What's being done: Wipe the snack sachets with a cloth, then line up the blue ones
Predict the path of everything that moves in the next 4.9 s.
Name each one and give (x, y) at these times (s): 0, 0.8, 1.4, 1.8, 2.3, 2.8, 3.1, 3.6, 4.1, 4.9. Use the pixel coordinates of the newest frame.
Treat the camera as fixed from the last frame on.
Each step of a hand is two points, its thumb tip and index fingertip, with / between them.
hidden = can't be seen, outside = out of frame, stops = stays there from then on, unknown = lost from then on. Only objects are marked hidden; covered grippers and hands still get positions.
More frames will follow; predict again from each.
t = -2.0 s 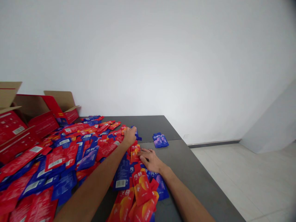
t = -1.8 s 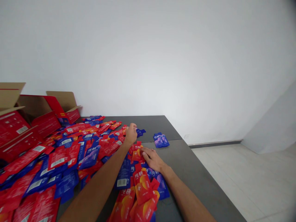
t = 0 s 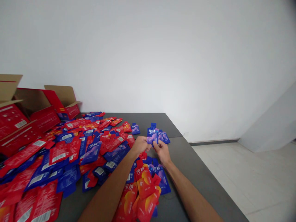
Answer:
blue snack sachet: (153, 136) (148, 144) (156, 137) (157, 137) (160, 135) stops
blue snack sachet: (135, 129) (135, 129) (135, 129) (135, 129) (135, 129) (135, 129) (135, 128) (147, 134) (142, 127) (137, 124)
left hand: (153, 146)/(151, 147) (147, 134)/(146, 138) (154, 138)/(152, 132) (157, 141)/(157, 139) (161, 144)/(163, 137) (152, 138)/(151, 134) (145, 135)/(141, 130) (145, 134)/(144, 133) (140, 130)/(141, 130) (139, 128)/(138, 125)
right hand: (154, 141)/(156, 148) (150, 146)/(151, 150) (163, 143)/(162, 136) (162, 145)/(160, 139) (167, 144)/(163, 137) (157, 143)/(154, 137) (155, 144)/(152, 138) (155, 144)/(152, 139) (148, 135)/(147, 134) (143, 130)/(141, 132)

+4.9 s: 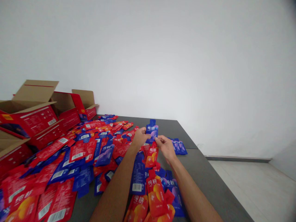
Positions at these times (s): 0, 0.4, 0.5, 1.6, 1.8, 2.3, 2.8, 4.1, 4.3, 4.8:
blue snack sachet: (152, 132) (148, 135) (148, 135) (164, 145) (165, 145) (167, 144) (170, 144) stops
blue snack sachet: (160, 175) (160, 175) (160, 175) (160, 175) (160, 175) (160, 175) (160, 175) (158, 166) (159, 161) (155, 156)
left hand: (152, 135)/(151, 132) (149, 127)/(146, 130) (148, 127)/(146, 129) (164, 150)/(162, 140) (165, 149)/(164, 141) (171, 155)/(168, 147) (171, 154)/(168, 146) (156, 160)/(157, 160) (157, 162)/(159, 158) unknown
right hand: (156, 138)/(154, 139) (152, 140)/(151, 140) (152, 139)/(150, 138) (176, 146)/(173, 143) (175, 155)/(174, 145) (175, 154)/(173, 146) (178, 154)/(175, 145) (159, 167)/(156, 162) (159, 155)/(160, 152) (160, 153)/(159, 156)

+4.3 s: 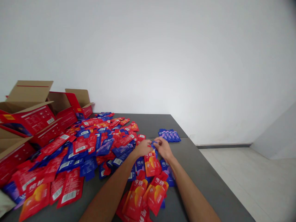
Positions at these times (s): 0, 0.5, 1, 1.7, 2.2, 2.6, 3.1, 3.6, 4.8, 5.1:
blue snack sachet: (154, 149) (151, 144) (151, 138) (158, 136) stops
blue snack sachet: (167, 173) (167, 173) (167, 173) (167, 173) (167, 173) (167, 173) (167, 173) (167, 173) (157, 147) (157, 144)
right hand: (154, 143)/(154, 141) (154, 141)/(154, 144) (154, 142)/(155, 145) (166, 144)/(166, 137) (166, 143)/(165, 138) (167, 143)/(167, 137) (168, 144)/(167, 137) (168, 144)/(164, 144) (160, 142)/(163, 148) (160, 142)/(160, 146)

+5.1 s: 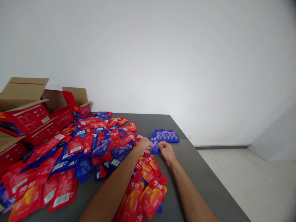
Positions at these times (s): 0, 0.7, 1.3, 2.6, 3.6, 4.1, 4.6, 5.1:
blue snack sachet: (155, 146) (154, 135) (153, 134) (151, 136) stops
blue snack sachet: hidden hidden hidden hidden (127, 150) (127, 151) (137, 151) (142, 152)
left hand: (154, 144)/(152, 142) (152, 137)/(151, 134) (158, 143)/(158, 137) (143, 149)/(144, 145) (124, 148)/(125, 145) (124, 143)/(127, 142) (135, 142)/(134, 141) (133, 143)/(135, 143)
right hand: (158, 144)/(158, 147) (164, 145)/(164, 137) (163, 145)/(164, 138) (150, 146)/(148, 146) (133, 150)/(130, 151) (133, 147)/(132, 152) (140, 146)/(141, 144) (145, 147)/(147, 146)

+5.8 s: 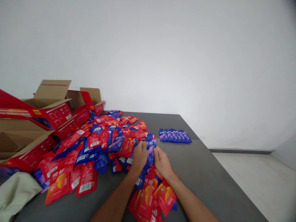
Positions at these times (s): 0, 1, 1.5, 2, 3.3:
blue snack sachet: (150, 153) (154, 159) (156, 162) (156, 151) (160, 133)
left hand: (145, 142)/(147, 148) (152, 146)/(153, 152) (154, 147)/(155, 153) (149, 145)/(151, 152) (157, 159)/(157, 153)
right hand: (154, 149)/(153, 155) (159, 146)/(156, 153) (158, 145)/(157, 153) (162, 143)/(160, 151) (165, 136)/(164, 133)

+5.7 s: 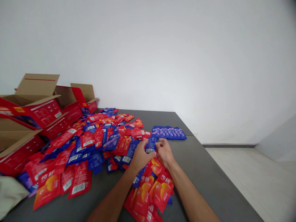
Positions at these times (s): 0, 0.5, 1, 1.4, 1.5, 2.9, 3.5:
blue snack sachet: (151, 146) (149, 143) (150, 146) (151, 154) (151, 154) (154, 147) (147, 139)
left hand: (153, 151)/(149, 140) (145, 143)/(148, 148) (147, 144)/(149, 148) (147, 143)/(149, 149) (147, 142)/(149, 149) (150, 145)/(148, 144) (149, 147)/(147, 141)
right hand: (156, 142)/(157, 140) (154, 143)/(151, 149) (156, 142)/(153, 149) (155, 143)/(151, 149) (156, 143)/(151, 149) (160, 140)/(158, 149) (154, 144)/(153, 147)

